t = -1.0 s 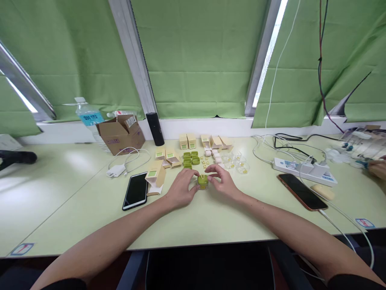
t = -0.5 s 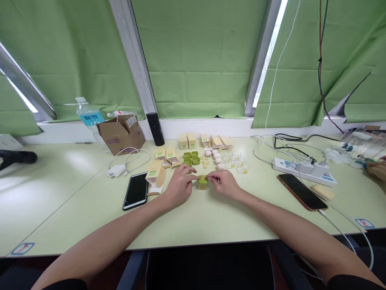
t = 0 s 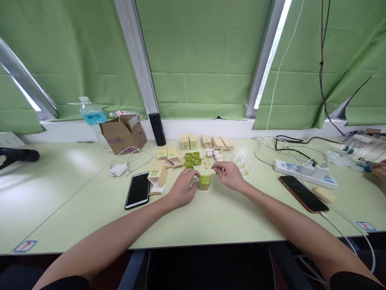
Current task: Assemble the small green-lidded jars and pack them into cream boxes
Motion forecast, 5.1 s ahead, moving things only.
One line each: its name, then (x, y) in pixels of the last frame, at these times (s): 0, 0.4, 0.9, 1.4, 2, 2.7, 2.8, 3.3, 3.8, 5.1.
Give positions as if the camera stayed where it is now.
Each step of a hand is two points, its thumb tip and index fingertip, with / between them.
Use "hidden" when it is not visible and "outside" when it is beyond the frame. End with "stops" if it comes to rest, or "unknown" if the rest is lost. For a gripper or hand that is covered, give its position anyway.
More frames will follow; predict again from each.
cream box with green label: (207, 142) (207, 142) (208, 141) (203, 136) (196, 162) (204, 173) (204, 174) (209, 169) (204, 173) (205, 173)
left hand: (194, 183)/(199, 179) (192, 181)/(198, 178) (191, 180)/(197, 178) (191, 167)/(187, 157) (194, 169)/(189, 162) (200, 179)/(201, 168) (200, 178)/(201, 168) (203, 193)/(203, 163) (200, 181)/(200, 166) (200, 179)/(200, 174)
right hand: (215, 170)/(211, 171) (209, 149)/(205, 147) (202, 150)/(204, 147) (206, 157)/(198, 146) (209, 186)/(196, 177) (209, 180)/(204, 166) (208, 181)/(204, 167) (210, 175)/(209, 164) (210, 178)/(206, 167) (208, 181)/(205, 171)

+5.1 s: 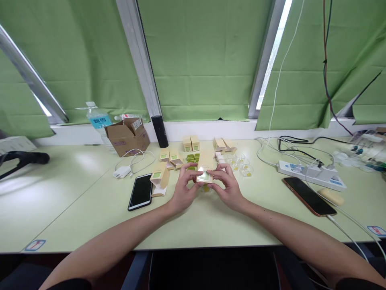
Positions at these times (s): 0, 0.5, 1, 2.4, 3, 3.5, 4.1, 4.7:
assembled green-lidded jar: (206, 188) (206, 188) (209, 183) (210, 177) (207, 183) (207, 186) (205, 185) hidden
cream box with green label: (205, 175) (197, 162) (195, 169) (207, 190) (207, 191) (208, 191) (205, 191) (205, 189)
left hand: (202, 181)/(202, 176) (197, 173)/(189, 167) (195, 173)/(188, 160) (200, 180)/(202, 179) (202, 182)/(205, 168) (201, 183)/(205, 169) (198, 178)/(199, 173) (201, 182)/(201, 181)
right hand: (210, 183)/(206, 172) (210, 187)/(203, 171) (210, 191)/(205, 176) (210, 184)/(211, 171) (210, 185)/(208, 181) (209, 181)/(208, 185) (214, 176)/(215, 177) (212, 185)/(210, 190)

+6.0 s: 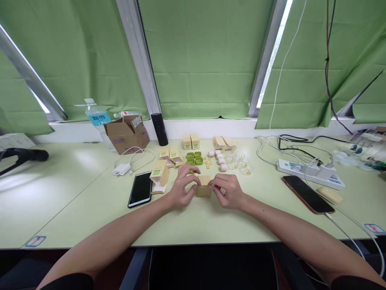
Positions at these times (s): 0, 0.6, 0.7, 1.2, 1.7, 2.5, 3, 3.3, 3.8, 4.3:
cream box with green label: (204, 187) (204, 186) (204, 184) (205, 182) (204, 183) (208, 139) (203, 138) stops
left hand: (195, 184)/(199, 188) (190, 182)/(199, 176) (190, 182)/(199, 178) (190, 181)/(199, 173) (200, 187)/(209, 173) (207, 139)/(208, 133) (211, 149)/(211, 144) unknown
right hand: (213, 186)/(210, 190) (211, 195)/(211, 200) (213, 185)/(211, 188) (211, 189)/(211, 194) (216, 189)/(214, 192) (208, 212)/(206, 216) (204, 214)/(205, 217) (206, 214)/(204, 217) (207, 213)/(205, 215) (205, 206)/(207, 207)

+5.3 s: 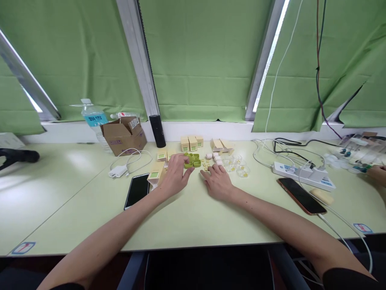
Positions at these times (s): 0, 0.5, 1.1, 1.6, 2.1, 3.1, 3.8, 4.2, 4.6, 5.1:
green square lid: (188, 165) (192, 164) (198, 175) (201, 182) (203, 184) (203, 185) (200, 177) (202, 179) (201, 180) (203, 176)
small yellow-green lid clip: hidden hidden (208, 174) (203, 181) hidden hidden (201, 177) hidden hidden hidden
left hand: (191, 167)/(189, 165) (192, 169)/(186, 164) (197, 182)/(197, 170) (198, 186)/(203, 176) (200, 188)/(204, 178) (203, 190)/(206, 179) (200, 184)/(200, 171) (197, 178)/(198, 171) (201, 179)/(200, 182) (194, 174)/(195, 174)
right hand: (205, 181)/(202, 173) (208, 178)/(205, 176) (212, 175)/(208, 175) (209, 182)/(202, 182) (209, 182)/(204, 185) (207, 183)/(204, 187) (207, 183)/(206, 174) (206, 185)/(205, 174) (204, 186)/(205, 179) (207, 182)/(208, 175)

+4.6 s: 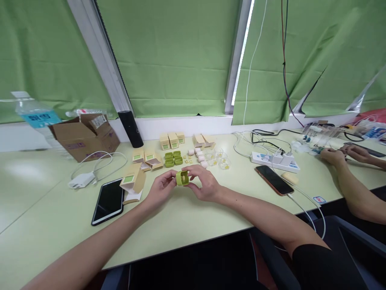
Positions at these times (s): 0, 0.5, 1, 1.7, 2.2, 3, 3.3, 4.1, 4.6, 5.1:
green square lid: (182, 178) (184, 174) (184, 175) (183, 177) (183, 177) (181, 179) (173, 172) (174, 170) (178, 173) (179, 176)
white rounded jar insert: hidden hidden hidden hidden hidden hidden hidden (199, 162) (186, 173) (186, 174)
left hand: (181, 177)/(182, 180) (175, 173)/(176, 173) (184, 184)/(180, 170) (182, 183)/(181, 172) (182, 183)/(181, 172) (184, 185)/(180, 173) (178, 177)/(172, 167) (177, 176)/(176, 163) (181, 181)/(179, 166) (183, 182)/(180, 170)
right hand: (186, 184)/(186, 177) (188, 180)/(188, 172) (189, 179)/(182, 177) (189, 180)/(179, 180) (189, 181)/(180, 182) (187, 181)/(179, 180) (194, 170)/(190, 163) (200, 166)/(200, 162) (183, 175)/(185, 173) (184, 175)/(183, 174)

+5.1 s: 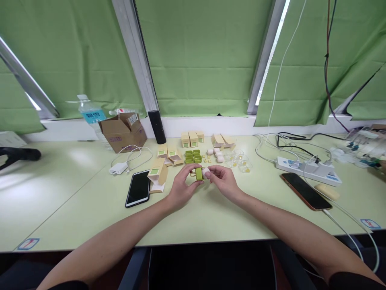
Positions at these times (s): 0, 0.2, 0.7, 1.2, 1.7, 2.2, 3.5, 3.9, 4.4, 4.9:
green square lid: (199, 173) (199, 174) (199, 174) (199, 174) (195, 170) (198, 174) (196, 175) (196, 175) (198, 170) (193, 166)
white rounded jar insert: (206, 172) (206, 172) (206, 172) (205, 173) (201, 172) (202, 178) (199, 177) (199, 178) (202, 172) (198, 168)
left hand: (202, 180)/(200, 168) (202, 180)/(200, 168) (203, 180)/(200, 168) (204, 181)/(201, 168) (201, 175)/(199, 159) (208, 178)/(207, 167) (205, 181)/(207, 170) (204, 183)/(208, 169) (200, 175)/(203, 165) (197, 171)/(196, 161)
right hand: (204, 173)/(203, 172) (205, 172)/(203, 172) (203, 173)/(203, 174) (202, 175)/(202, 175) (205, 179)/(203, 171) (205, 180)/(201, 175) (203, 183)/(196, 175) (204, 182)/(197, 175) (206, 178)/(202, 170) (246, 171)/(247, 169)

